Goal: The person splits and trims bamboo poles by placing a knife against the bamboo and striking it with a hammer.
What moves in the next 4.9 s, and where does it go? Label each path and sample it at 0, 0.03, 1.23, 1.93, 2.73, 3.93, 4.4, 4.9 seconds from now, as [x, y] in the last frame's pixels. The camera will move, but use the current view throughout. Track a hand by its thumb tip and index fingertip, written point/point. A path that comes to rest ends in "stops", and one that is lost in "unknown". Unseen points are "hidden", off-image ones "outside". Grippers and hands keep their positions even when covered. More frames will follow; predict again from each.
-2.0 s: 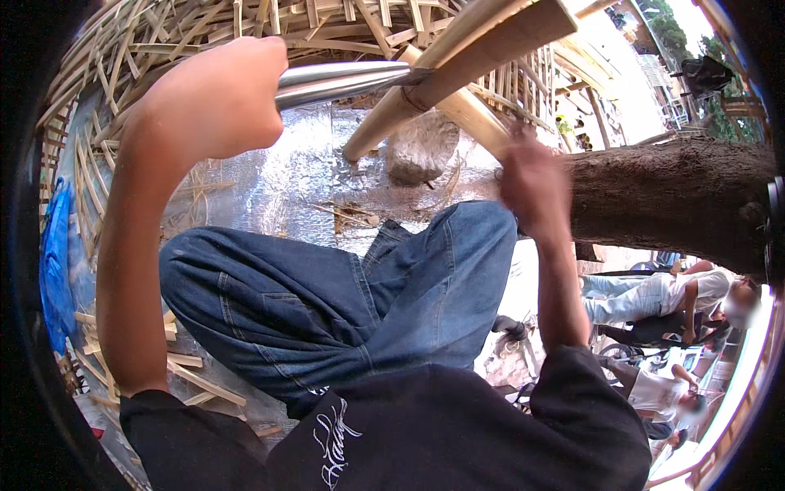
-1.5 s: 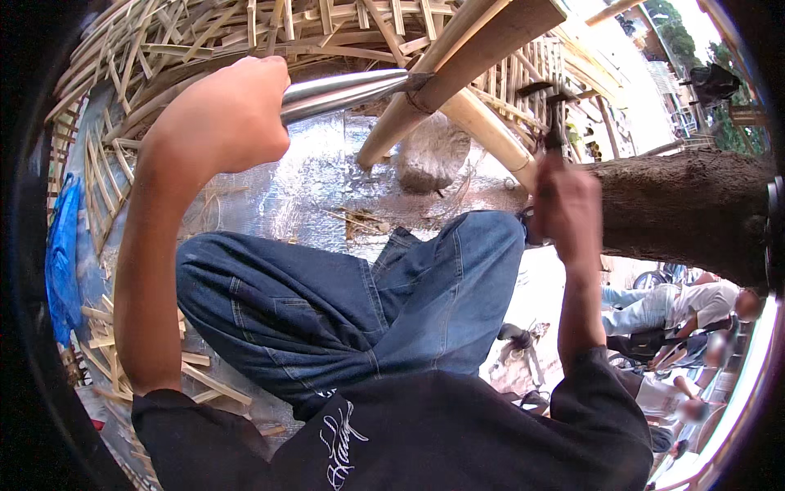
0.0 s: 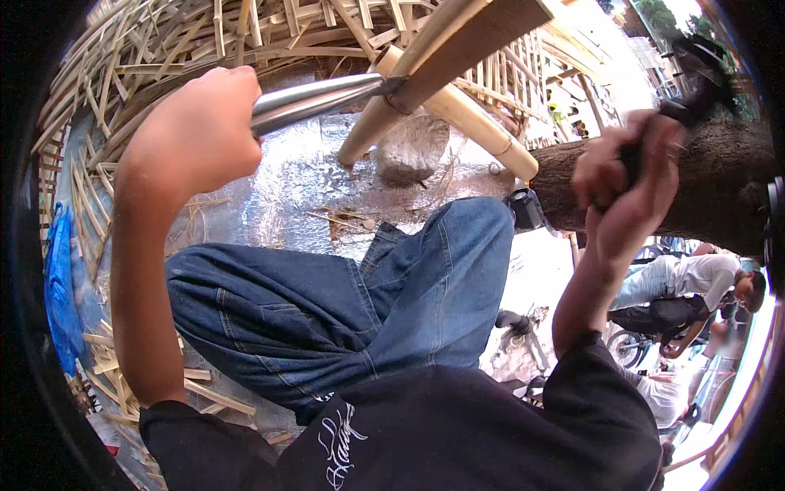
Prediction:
metal-handled knife: [343, 93] [346, 90] [404, 158] [480, 113] [402, 58] [334, 39] [277, 83] [186, 233]
black claw hammer: [677, 113] [694, 142] [422, 141] stops
wide split bamboo section: [399, 80] [399, 80] [313, 79] [453, 80] [345, 62] [285, 62] [232, 75] [180, 174]
left hand: [250, 130]/[237, 113] [251, 125]/[238, 108] [488, 193]/[475, 203] [543, 183]/[523, 207] [495, 113]/[485, 148] [390, 93]/[396, 121] [333, 148]/[328, 185] [265, 294]/[257, 325]
right hand: [624, 130]/[581, 140] [660, 140]/[608, 139] [455, 155]/[418, 165] [469, 138]/[476, 145] [388, 87]/[408, 92] [329, 59]/[353, 64] [269, 119]/[278, 133] [176, 267]/[192, 278]

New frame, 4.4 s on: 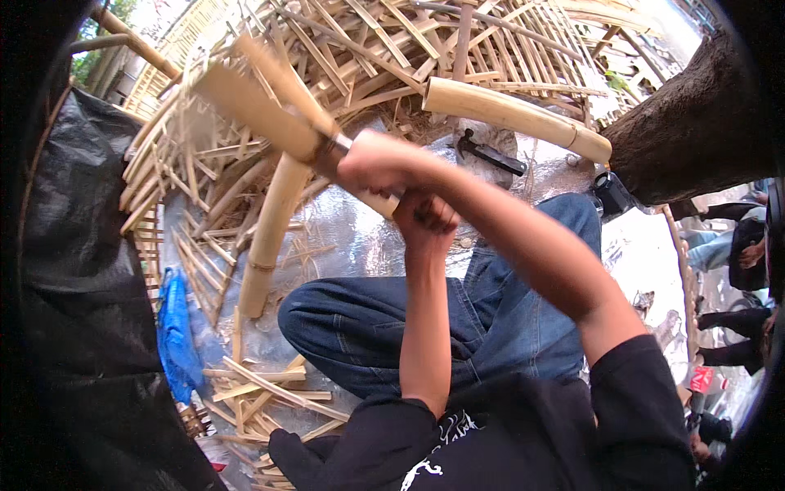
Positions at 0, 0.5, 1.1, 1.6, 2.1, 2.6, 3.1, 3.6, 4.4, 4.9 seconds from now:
metal-handled knife: [346, 145] [298, 275] [398, 188] [451, 201] [497, 178] [509, 169] [479, 183] [465, 177] [477, 165] [466, 171]
wide split bamboo section: [307, 145] [282, 229] [320, 200] [363, 167] [478, 129] [463, 119] [457, 134] [428, 124] [446, 120] [450, 130]
left hand: [409, 187]/[413, 218] [372, 315]/[365, 341] [353, 310]/[302, 284] [320, 119]/[306, 75] [555, 35]/[565, 5] [525, 13]/outside [532, 46]/[558, 60] [501, 30]/[522, 50] outside/[524, 55] outside/[543, 60]
right hand: [349, 175]/[360, 183] [293, 301]/[308, 308] [393, 224]/[416, 227] [439, 221]/[452, 226] [495, 195]/[500, 197] [493, 191]/[506, 200] [482, 197]/[484, 200] [468, 191]/[468, 193] [475, 187]/[480, 187] [470, 192]/[476, 189]

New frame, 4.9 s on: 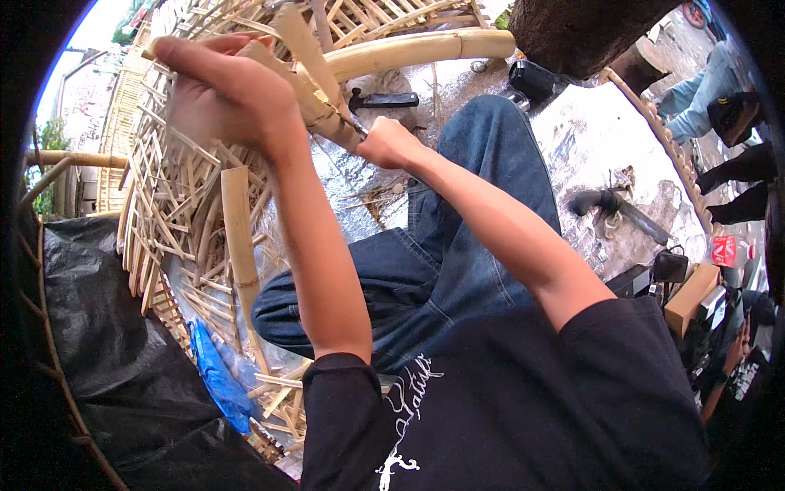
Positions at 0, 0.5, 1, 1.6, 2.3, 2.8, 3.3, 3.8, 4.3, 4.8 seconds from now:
metal-handled knife: [359, 130] [354, 165] [322, 189] [299, 146] [369, 175] [467, 152] [460, 153] [465, 156] [468, 153] [461, 160]
wide split bamboo section: [313, 108] [288, 99] [265, 141] [267, 126] [298, 160] stops
narrow bamboo strip: hidden hidden hidden hidden [397, 92] [424, 67] [434, 61] [142, 129] outside [272, 397]
left hand: [162, 47]/[259, 42] [340, 197]/[318, 176] [367, 194]/[371, 199] [359, 170]/[359, 185] [420, 212]/[426, 207] [372, 134]/[361, 117] [365, 112]/[360, 107] [173, 136]/[171, 136] [188, 484]/[190, 485] [301, 359]/[290, 358]
right hand: [368, 147]/[379, 141] [327, 155]/[340, 162] [299, 191]/[314, 188] [304, 163]/[317, 166] [361, 194]/[365, 189] [454, 166]/[451, 165] [445, 168]/[443, 166] [452, 165]/[450, 160] [452, 154]/[449, 148] [445, 168]/[447, 161]

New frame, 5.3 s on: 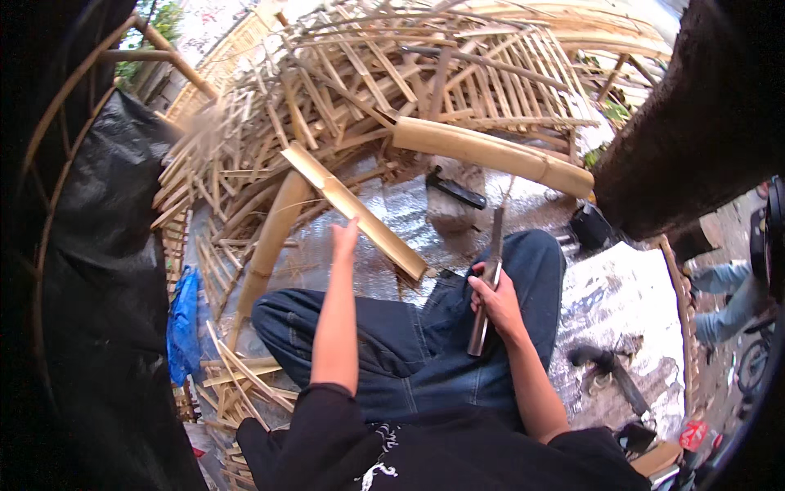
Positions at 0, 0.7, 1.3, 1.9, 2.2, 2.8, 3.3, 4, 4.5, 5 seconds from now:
metal-handled knife: [491, 273] [496, 274] [482, 189] [413, 129] [405, 125] [401, 198] [325, 212] [309, 210] [364, 219] [403, 233]
wide split bamboo section: [353, 211] [332, 181] [369, 184] [365, 170] [353, 174] [361, 150] [349, 155] [364, 184] [360, 159] [371, 171]
left hand: [350, 218]/[338, 221] [317, 209]/[357, 194] [416, 273]/[423, 232] [333, 176]/[333, 138] [283, 101]/[292, 78] [285, 86]/[325, 65] [279, 103]/[323, 83] [280, 124]/[318, 107] [339, 133]/[369, 106] [361, 141]/[379, 129]
right hand: [467, 280]/[472, 271] [478, 277]/[480, 269] [435, 217]/[449, 205] [368, 154]/[391, 144] [365, 158]/[385, 144] [373, 206]/[389, 231] [305, 243]/[326, 200] [288, 232]/[315, 192] [354, 233]/[341, 218] [406, 235]/[370, 220]

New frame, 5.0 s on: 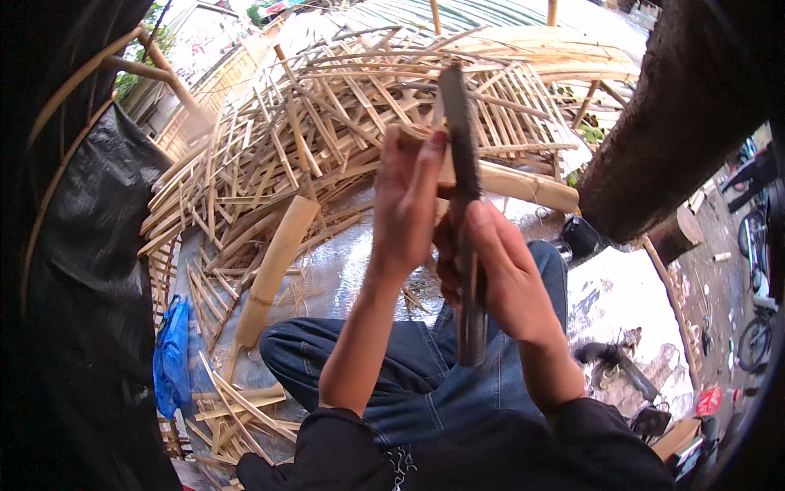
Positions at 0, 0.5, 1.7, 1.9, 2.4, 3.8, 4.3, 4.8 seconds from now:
metal-handled knife: [467, 209] [435, 178] [368, 148] [348, 193] [338, 173] [304, 127] [322, 124] [333, 128]
black claw hammer: [469, 211] [469, 211] [469, 211] [469, 211] [469, 211] [469, 211] [447, 210] [512, 148]
wide split bamboo section: [429, 166] [427, 155] [404, 157] [376, 157] [364, 185] [391, 157] [405, 153] [388, 160]
left hand: [431, 136]/[433, 133] [389, 123]/[408, 117] [387, 268]/[371, 224] [365, 278]/[322, 246] [350, 266]/[324, 217] [261, 194]/[237, 209] [273, 189]/[246, 201] [279, 202]/[266, 212]
right hand: [475, 205]/[433, 203] [434, 181]/[413, 199] [363, 145]/[365, 175] [363, 186]/[357, 195] [344, 176]/[336, 134] [447, 137]/[439, 139] [454, 222]/[465, 209] [523, 161]/[515, 175]

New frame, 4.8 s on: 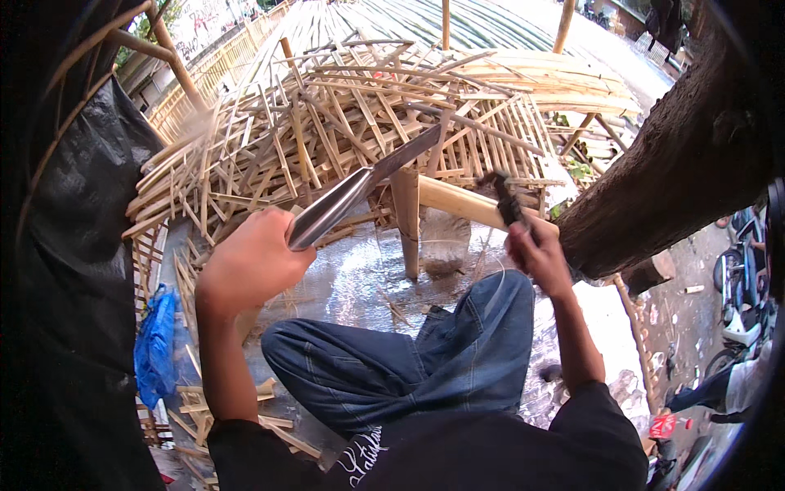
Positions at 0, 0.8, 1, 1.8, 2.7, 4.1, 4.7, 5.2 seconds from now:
metal-handled knife: [361, 184] [374, 184] [381, 188] [395, 205] [387, 208] [389, 193] [377, 196] [371, 201]
black claw hammer: [509, 209] [475, 150] [669, 42] [717, 122] [492, 180] [486, 152] [498, 158] [595, 71]
wide split bamboo section: [407, 221] [394, 223] [394, 232] [394, 242] [390, 237] [393, 225] [386, 225] [382, 227]
left hand: [309, 249]/[293, 253] [318, 247]/[302, 238] [322, 247]/[306, 240] [329, 261]/[312, 247] [329, 261]/[317, 241] [323, 241]/[313, 223] [313, 246]/[304, 231] [310, 255]/[300, 240]
right hand: [517, 222]/[507, 229] [510, 178]/[515, 210] [681, 91]/[622, 87] [715, 165]/[655, 137] [517, 202]/[520, 237] [529, 187]/[532, 183] [617, 141]/[583, 141] [565, 143]/[544, 168]

